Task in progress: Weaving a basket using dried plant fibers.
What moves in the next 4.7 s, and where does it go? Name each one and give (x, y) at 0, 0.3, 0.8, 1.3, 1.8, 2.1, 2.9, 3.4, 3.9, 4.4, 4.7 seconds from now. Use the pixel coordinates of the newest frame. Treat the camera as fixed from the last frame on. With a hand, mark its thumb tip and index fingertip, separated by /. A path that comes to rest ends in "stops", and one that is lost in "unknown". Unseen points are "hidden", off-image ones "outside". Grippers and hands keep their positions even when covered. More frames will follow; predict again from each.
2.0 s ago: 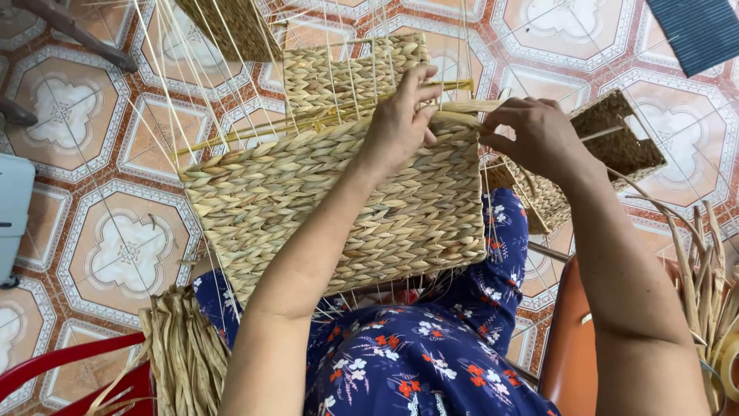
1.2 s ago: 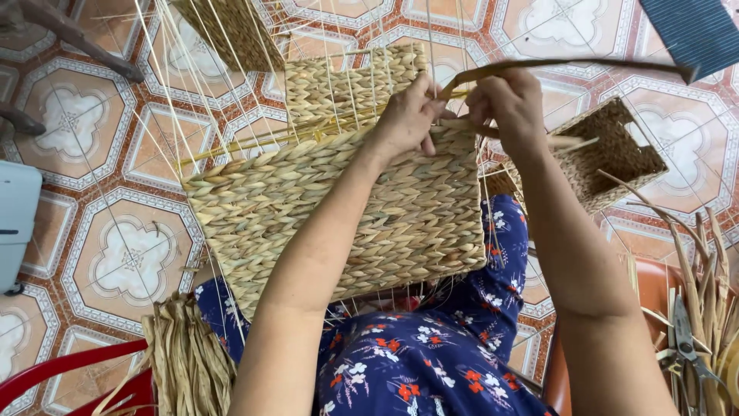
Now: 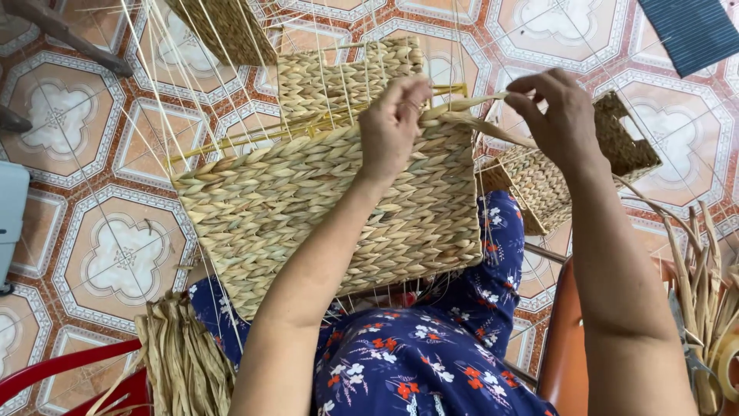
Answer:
short dried fiber strand: (485, 99) (493, 101) (499, 107) (430, 220) (394, 218) (390, 156) (494, 85) (475, 72) (418, 54) (459, 47) (502, 43)
short tan fiber strand: (497, 132) (489, 127) (495, 84) (452, 107) (484, 148) (487, 167) (496, 147) (496, 147) (561, 65) (469, 103) hidden
left hand: (430, 93)/(434, 81) (455, 107)/(447, 72) (469, 119)/(461, 110) (455, 141)/(452, 127) (460, 140)/(448, 127) (459, 129)/(444, 124) (430, 107)/(425, 95) (471, 99)/(459, 92) (459, 88)/(456, 86) (447, 104)/(449, 95) (445, 106)/(448, 100)
right hand: (501, 106)/(508, 102) (504, 146)/(507, 127) (526, 63)/(529, 64) (465, 110)/(462, 102) (479, 118)/(488, 120) (477, 119)/(467, 118) (520, 71)/(512, 69) (511, 51)/(508, 53) (477, 84)/(476, 86) (467, 95)/(466, 97) (471, 101)/(456, 97)

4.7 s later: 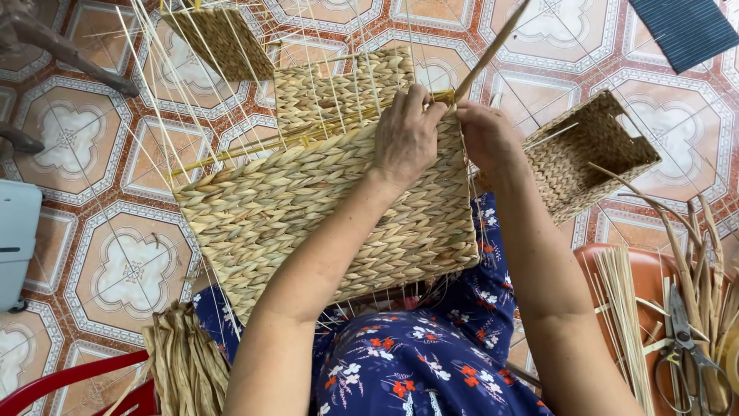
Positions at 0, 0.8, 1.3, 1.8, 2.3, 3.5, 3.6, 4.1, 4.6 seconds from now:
short dried fiber strand: (490, 52) (492, 56) (491, 65) (491, 61) (489, 50) (411, 168) (409, 161) (420, 109) (413, 52)
short tan fiber strand: hidden hidden hidden hidden hidden (357, 112) (421, 110) hidden hidden
left hand: (436, 114)/(439, 108) (434, 108)/(431, 98) (437, 98)/(433, 103) (442, 102)/(432, 98) (445, 128)/(428, 120) (410, 115)/(405, 106) (405, 120)/(403, 115) (400, 127)/(407, 113) (420, 87)/(415, 82)
right hand: (462, 109)/(448, 105) (454, 111)/(439, 105) (445, 113)/(441, 102) (445, 106)/(446, 101) (452, 103)/(447, 80) (442, 93)/(447, 97) (445, 89)/(451, 91) (446, 99)/(440, 90) (441, 96)/(443, 88)

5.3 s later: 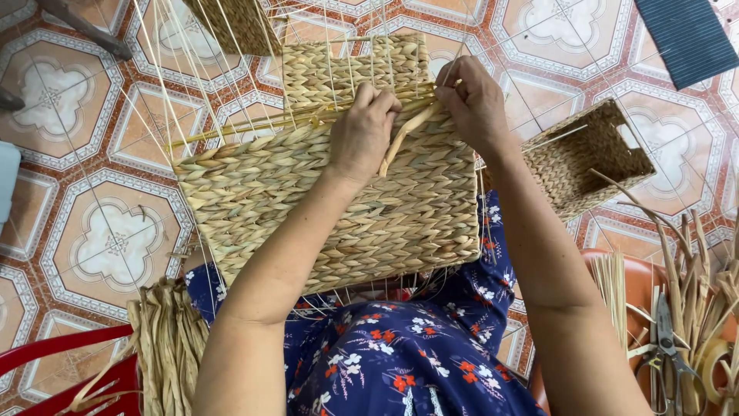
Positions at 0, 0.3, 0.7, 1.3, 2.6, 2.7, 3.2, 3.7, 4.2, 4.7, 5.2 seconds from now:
partly woven rectangular basket: (331, 196) (337, 198) (349, 207) (364, 203) (331, 222) (323, 229) (342, 227) (340, 223) (342, 221) (346, 220) (330, 248)
short dried fiber strand: (404, 133) (428, 115) (444, 133) (441, 153) stops
short tan fiber strand: (411, 105) (416, 104) (395, 122) (395, 122) hidden hidden hidden hidden hidden hidden hidden
long brown fiber strand: hidden hidden hidden hidden hidden hidden hidden hidden (179, 346) (132, 328) (196, 274)
left hand: (397, 112)/(396, 107) (416, 120)/(401, 102) (425, 159)/(426, 150) (232, 256)/(218, 244) (260, 258)/(253, 248) (256, 268)/(245, 255) (186, 339)/(181, 341) (170, 343)/(164, 339) (169, 318)/(168, 313) (99, 287)/(116, 279) (301, 190)/(300, 185)
right hand: (441, 89)/(445, 88) (478, 79)/(478, 71) (462, 98)/(482, 78) (506, 183)/(501, 171) (507, 187)/(505, 193) (503, 189)/(502, 193) (498, 195)/(498, 201) (496, 194)/(496, 196) (497, 194)/(495, 192) (495, 203)/(495, 187) (523, 165)/(521, 149)

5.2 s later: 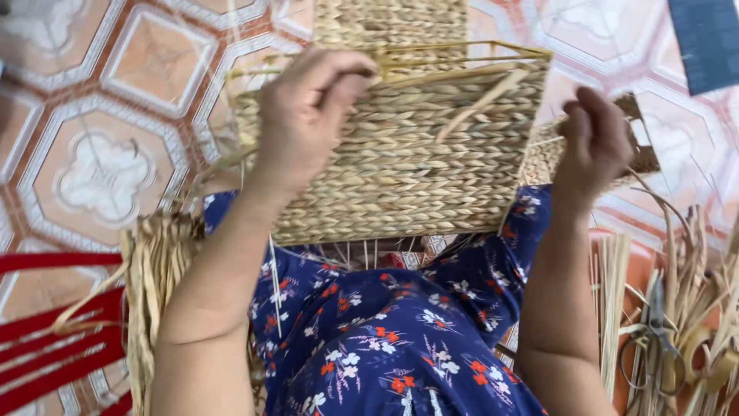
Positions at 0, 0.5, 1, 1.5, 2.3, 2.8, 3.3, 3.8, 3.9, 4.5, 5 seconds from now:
partly woven rectangular basket: (387, 153) (378, 151) (378, 145) (371, 150) (374, 150) (380, 147) stops
short dried fiber strand: (479, 104) (479, 104) (469, 122) (485, 73) (501, 3) (476, 75) (463, 59) (462, 90) (444, 90) (451, 87) (381, 17)
long brown fiber strand: (237, 156) (330, 145) (320, 120) (317, 138) (323, 156) (374, 126) (335, 101) (335, 16) (347, 4) (424, 57) (439, 80)
left hand: (367, 80)/(369, 71) (495, 64)/(495, 57) (500, 68)/(489, 67) (458, 78)/(456, 75) (489, 55)/(478, 54) (451, 82)/(451, 61) (431, 68)/(427, 79) (444, 62)/(442, 72) (460, 46)/(461, 51) (427, 66)/(412, 14) (445, 93)/(414, 82)
right hand: (578, 110)/(581, 92) (519, 54)/(523, 54) (519, 76)/(522, 73) (502, 27)/(502, 32) (493, 51)/(497, 49) (489, 47)/(490, 49) (475, 60)/(473, 54) (477, 57)/(481, 51) (482, 55)/(484, 48) (466, 58)/(463, 56) (463, 57)/(471, 55)

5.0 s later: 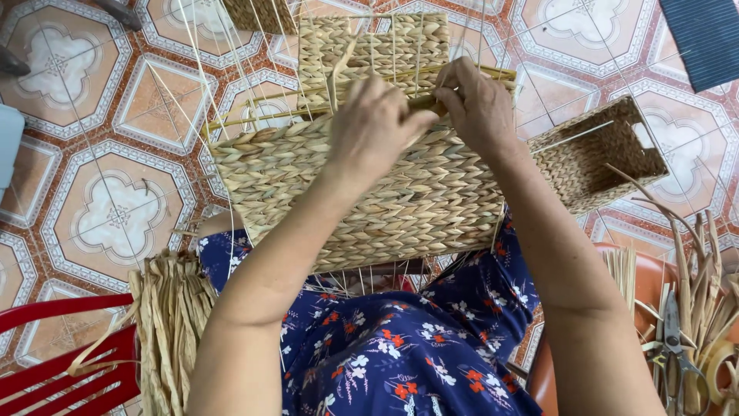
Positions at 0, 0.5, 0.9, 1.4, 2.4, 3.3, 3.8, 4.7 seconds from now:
partly woven rectangular basket: (365, 183) (362, 185) (365, 184) (367, 181) (369, 188) (374, 162) (391, 165) (376, 191)
long brown fiber strand: (423, 104) (409, 101) (411, 82) (429, 99) (390, 184) (392, 176) (392, 176) (394, 185)
long pale fiber strand: hidden hidden hidden hidden hidden (189, 369) (149, 359) (303, 206)
left hand: (425, 119)/(394, 111) (406, 98)/(395, 90) (402, 96)/(405, 69) (425, 118)/(424, 102) (333, 280)/(332, 281) (199, 309)/(190, 314) (149, 285)/(158, 282) (429, 99)/(429, 94)
right hand: (440, 84)/(448, 81) (414, 104)/(416, 94) (428, 88)/(434, 83) (422, 90)/(424, 90) (423, 90)/(428, 70) (500, 181)/(499, 177) (506, 191)/(505, 189) (448, 89)/(450, 88)

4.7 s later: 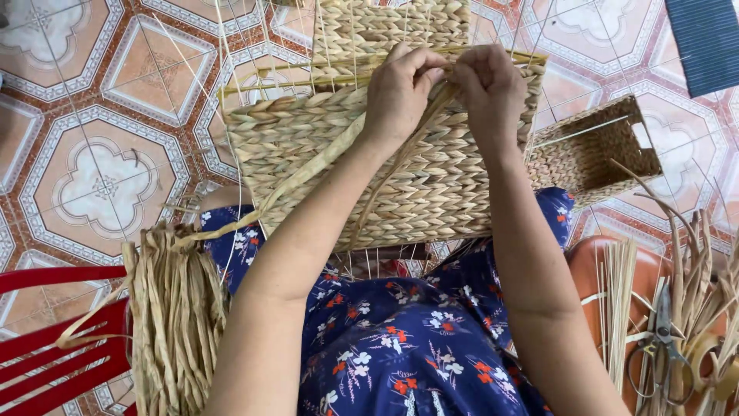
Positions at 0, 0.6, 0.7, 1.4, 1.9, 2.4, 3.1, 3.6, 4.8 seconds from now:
long brown fiber strand: (398, 159) (397, 180) (399, 177) (403, 81) (418, 26) hidden hidden hidden hidden
long pale fiber strand: (309, 171) (313, 166) (313, 166) (350, 149) (372, 149) (379, 110) (310, 160) (278, 159) (285, 89)
left hand: (446, 72)/(446, 66) (446, 82)/(436, 82) (445, 82)/(436, 81) (387, 79)/(383, 74) (422, 62)/(429, 57) (413, 71)/(411, 47) (413, 111)/(402, 87) (390, 88)/(383, 78) (334, 42)/(363, 49)
right hand: (464, 64)/(467, 62) (452, 98)/(459, 98) (453, 82)/(459, 83) (429, 85)/(431, 76) (445, 65)/(451, 61) (431, 63)/(426, 64) (440, 60)/(442, 53) (407, 94)/(408, 86) (411, 68)/(418, 65)

